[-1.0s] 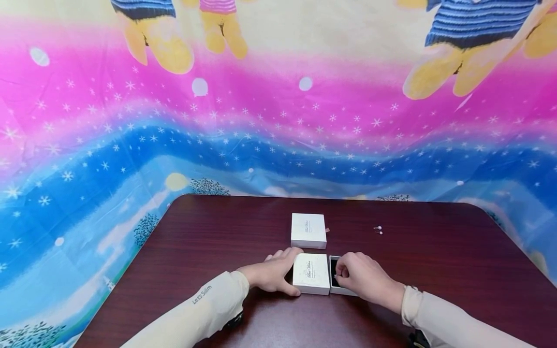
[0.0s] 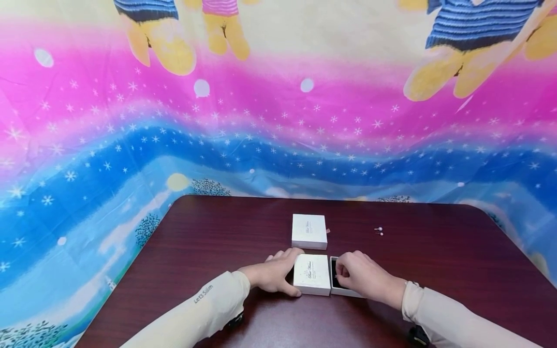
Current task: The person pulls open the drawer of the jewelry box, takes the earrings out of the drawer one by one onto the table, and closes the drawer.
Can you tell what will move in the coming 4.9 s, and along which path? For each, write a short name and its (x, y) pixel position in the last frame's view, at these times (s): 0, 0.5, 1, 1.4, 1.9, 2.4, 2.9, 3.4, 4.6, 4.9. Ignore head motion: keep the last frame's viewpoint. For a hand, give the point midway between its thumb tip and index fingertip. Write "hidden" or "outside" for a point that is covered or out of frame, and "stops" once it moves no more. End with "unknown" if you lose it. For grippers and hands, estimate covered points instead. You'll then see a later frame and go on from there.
small silver earring: hidden hidden hidden hidden (345, 265) (352, 261) (360, 258) (367, 255) (380, 255) (382, 256)
right hand: (344, 279) (344, 278) (343, 277) (345, 274) (349, 269) (355, 265) (366, 261) (372, 258) (385, 259) (386, 259)

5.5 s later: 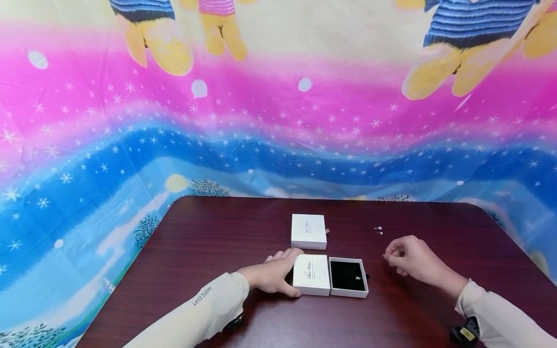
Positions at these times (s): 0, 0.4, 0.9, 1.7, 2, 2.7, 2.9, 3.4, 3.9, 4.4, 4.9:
small silver earring: (384, 257) (388, 259) (389, 263) stops
right hand: (389, 261) (394, 263) (395, 268) (398, 268) (398, 268) (397, 267) (397, 266) (395, 265) (391, 268) (396, 268) (395, 265)

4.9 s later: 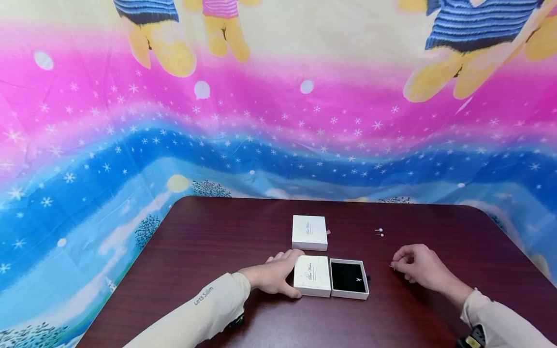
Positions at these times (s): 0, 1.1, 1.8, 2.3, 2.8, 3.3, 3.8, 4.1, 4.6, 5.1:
right hand: (396, 267) (387, 264) (381, 265) (372, 271) (364, 278) (361, 281) stops

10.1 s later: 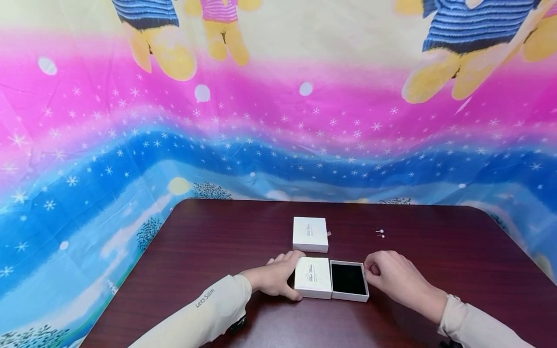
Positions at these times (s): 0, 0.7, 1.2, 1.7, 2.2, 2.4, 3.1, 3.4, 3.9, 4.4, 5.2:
right hand: (371, 274) (379, 271) (385, 270) (387, 268) (390, 268) (392, 269) (401, 269) (404, 270) (404, 276) (401, 278) (400, 279)

